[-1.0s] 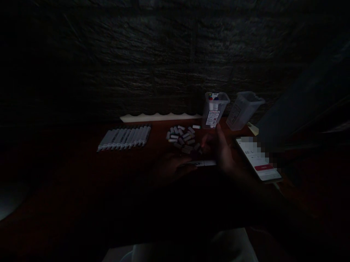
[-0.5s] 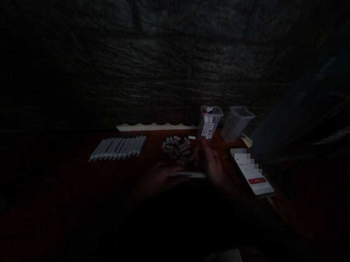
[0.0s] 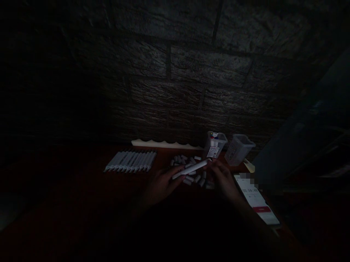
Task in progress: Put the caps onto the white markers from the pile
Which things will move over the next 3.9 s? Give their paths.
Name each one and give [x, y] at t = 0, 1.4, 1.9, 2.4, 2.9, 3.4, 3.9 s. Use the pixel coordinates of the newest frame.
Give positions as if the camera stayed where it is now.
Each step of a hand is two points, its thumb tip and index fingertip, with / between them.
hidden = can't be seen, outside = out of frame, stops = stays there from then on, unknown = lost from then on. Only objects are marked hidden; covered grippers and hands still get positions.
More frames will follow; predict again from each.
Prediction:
white marker: [190, 170] [238, 130] [215, 142] hidden hidden hidden hidden
white marker: [151, 161] [151, 161] [151, 161] [151, 161] [154, 159] [169, 155] [171, 160]
left hand: [183, 176]/[186, 168] [181, 171]/[182, 171] [181, 172]/[184, 173] [183, 179]/[186, 178] [155, 164]/[151, 162] [169, 160]/[169, 162] [172, 165]/[173, 162]
right hand: [209, 163]/[206, 165] [252, 126]/[258, 119] [214, 131]/[211, 133] [205, 156]/[204, 155] [199, 167]/[196, 169] [204, 169]/[199, 167] [198, 182]/[193, 176]

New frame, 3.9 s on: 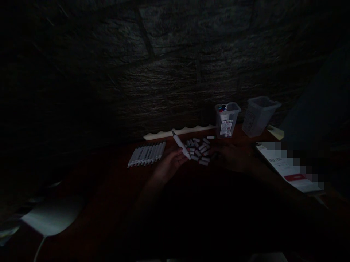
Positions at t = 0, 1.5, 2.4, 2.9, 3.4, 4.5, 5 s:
white marker: [182, 146] [190, 155] [199, 155] [212, 153] [225, 144] [222, 136] [235, 128]
white marker cap: hidden [204, 149] [201, 162] [203, 162] [200, 164] [195, 153] [215, 148]
left hand: [182, 150]/[183, 147] [197, 164]/[195, 154] [203, 168]/[201, 161] [200, 163]/[201, 158] [204, 173]/[202, 161] [196, 157]/[198, 148] [216, 148]/[215, 149]
right hand: [215, 160]/[208, 156] [207, 153]/[204, 148] [204, 158]/[201, 150] [212, 145]/[207, 145] [224, 134]/[216, 134] [224, 127]/[226, 132] [239, 118]/[239, 125]

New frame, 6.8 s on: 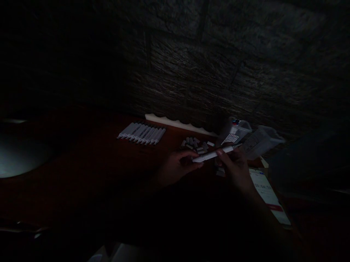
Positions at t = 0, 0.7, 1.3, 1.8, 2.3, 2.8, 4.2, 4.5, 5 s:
white marker: [214, 154] [210, 153] [201, 147] [199, 148] [201, 152] [198, 156] [203, 167] [201, 168] [201, 161]
white marker cap: [196, 160] [201, 160] hidden hidden hidden [186, 159] [189, 164] hidden hidden
white marker cap: hidden hidden hidden hidden [221, 153] [212, 154] [216, 171] hidden hidden
left hand: [201, 166]/[200, 159] [202, 163]/[204, 164] [197, 153]/[199, 157] [195, 150]/[194, 157] [197, 156]/[197, 159] [197, 161]/[198, 156] [200, 172]/[202, 154] [195, 157]/[195, 142] [173, 134]/[189, 130]
right hand: [218, 152]/[221, 155] [213, 160]/[214, 152] [217, 160]/[217, 157] [206, 163]/[206, 160] [222, 149]/[219, 143] [217, 155]/[216, 151] [214, 154]/[211, 161] [203, 167]/[200, 166] [201, 173]/[197, 166]

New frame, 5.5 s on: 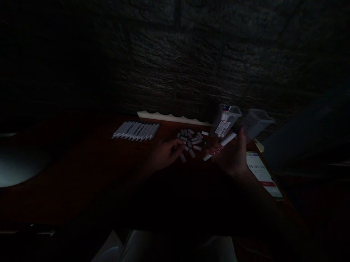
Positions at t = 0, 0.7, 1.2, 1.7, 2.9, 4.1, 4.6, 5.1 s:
white marker: [220, 146] [222, 145] [207, 149] [200, 139] [181, 150] [256, 90] [229, 111] hidden
left hand: [184, 147]/[185, 149] [186, 158]/[187, 158] [189, 150]/[193, 158] [187, 147]/[186, 141] [174, 129]/[180, 133] [178, 136]/[180, 145] [179, 137]/[181, 147] [180, 138]/[182, 146]
right hand: [243, 126]/[224, 144] [241, 124]/[223, 138] [211, 136]/[206, 146] [215, 135]/[212, 135] [188, 163]/[182, 160] [251, 90]/[253, 95] [230, 103]/[234, 107] [235, 98]/[235, 103]

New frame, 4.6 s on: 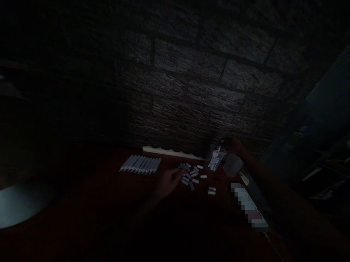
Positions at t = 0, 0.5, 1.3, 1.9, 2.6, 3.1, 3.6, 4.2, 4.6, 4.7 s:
white marker: [157, 165] [157, 165] [160, 167] [190, 175] [192, 179] [187, 172] [202, 177] [209, 176] stops
left hand: [185, 171]/[185, 179] [185, 171]/[185, 179] [160, 171]/[156, 171] [189, 178]/[189, 177] [194, 185]/[194, 184] [191, 179]/[192, 179] [191, 182]/[191, 185] [178, 172]/[178, 171] [177, 170]/[177, 168] [182, 170]/[181, 168]
right hand: [219, 144]/[221, 147] [222, 142]/[222, 145] [206, 170]/[203, 177] [201, 170]/[196, 174] [203, 171]/[198, 176] [204, 169]/[200, 173] [209, 165]/[205, 171] [211, 164]/[208, 169] stops

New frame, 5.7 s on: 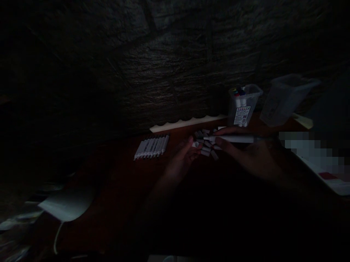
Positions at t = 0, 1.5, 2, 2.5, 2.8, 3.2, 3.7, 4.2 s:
white marker: [231, 139] [231, 148] [242, 134] [246, 126] [242, 128] [230, 137] [217, 140] [216, 144]
white marker cap: [196, 145] [198, 148] [199, 146] [206, 150] [209, 154] [208, 153] [211, 152] [209, 155]
left hand: [194, 139]/[194, 142] [197, 141]/[196, 145] [195, 143]/[194, 147] [208, 152]/[208, 145] [215, 160]/[212, 151] [215, 158]/[211, 152] [215, 159]/[214, 153] [211, 160]/[216, 155]
right hand: [216, 142]/[215, 136] [214, 150]/[210, 146] [225, 135]/[223, 132] [240, 117]/[235, 129] [236, 119]/[230, 130] [219, 138]/[218, 141] [216, 144]/[214, 146] [217, 148]/[214, 148]

